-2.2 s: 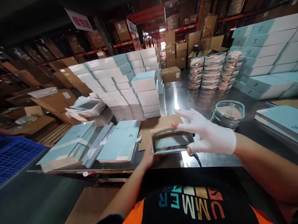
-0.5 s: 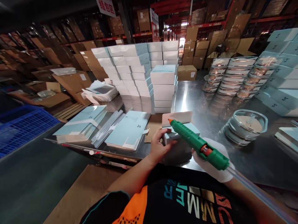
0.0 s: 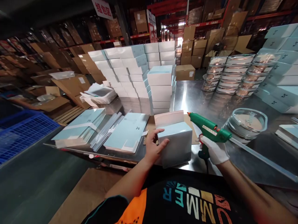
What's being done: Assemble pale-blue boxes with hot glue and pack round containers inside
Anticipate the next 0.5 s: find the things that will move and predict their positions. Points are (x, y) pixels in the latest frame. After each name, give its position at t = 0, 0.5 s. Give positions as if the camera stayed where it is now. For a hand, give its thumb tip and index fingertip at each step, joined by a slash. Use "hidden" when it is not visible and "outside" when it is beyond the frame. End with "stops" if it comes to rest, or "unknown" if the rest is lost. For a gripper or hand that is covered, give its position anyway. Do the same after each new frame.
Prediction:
green hot glue gun: (208, 129) (199, 145)
right hand: (197, 133)/(197, 136) (193, 126)/(190, 121)

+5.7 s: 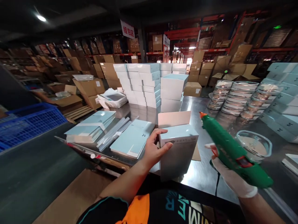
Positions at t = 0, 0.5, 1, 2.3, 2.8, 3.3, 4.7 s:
pale-blue box: (177, 148) (182, 142) (184, 154) (214, 142) (239, 133) (207, 138) (173, 150)
round clear container: (254, 144) (254, 144) (254, 144) hidden (268, 154) (297, 137) (240, 161)
left hand: (172, 142)/(166, 132) (181, 147)/(174, 135) (174, 139)/(171, 132) (192, 152)/(181, 130) (224, 147)/(228, 151) (193, 150)/(184, 134) (168, 157)/(164, 144)

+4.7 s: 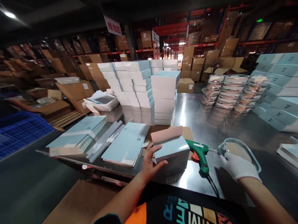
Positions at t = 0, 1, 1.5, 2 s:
green hot glue gun: (199, 153) (208, 120) (191, 157) (208, 142)
round clear container: (238, 156) (234, 140) stops
left hand: (166, 161)/(161, 147) (160, 151)/(156, 143) (173, 154)/(167, 144) (170, 152)/(164, 143)
right hand: (218, 151)/(222, 159) (202, 136)/(212, 131) (188, 159)/(191, 163) (200, 145)/(199, 149)

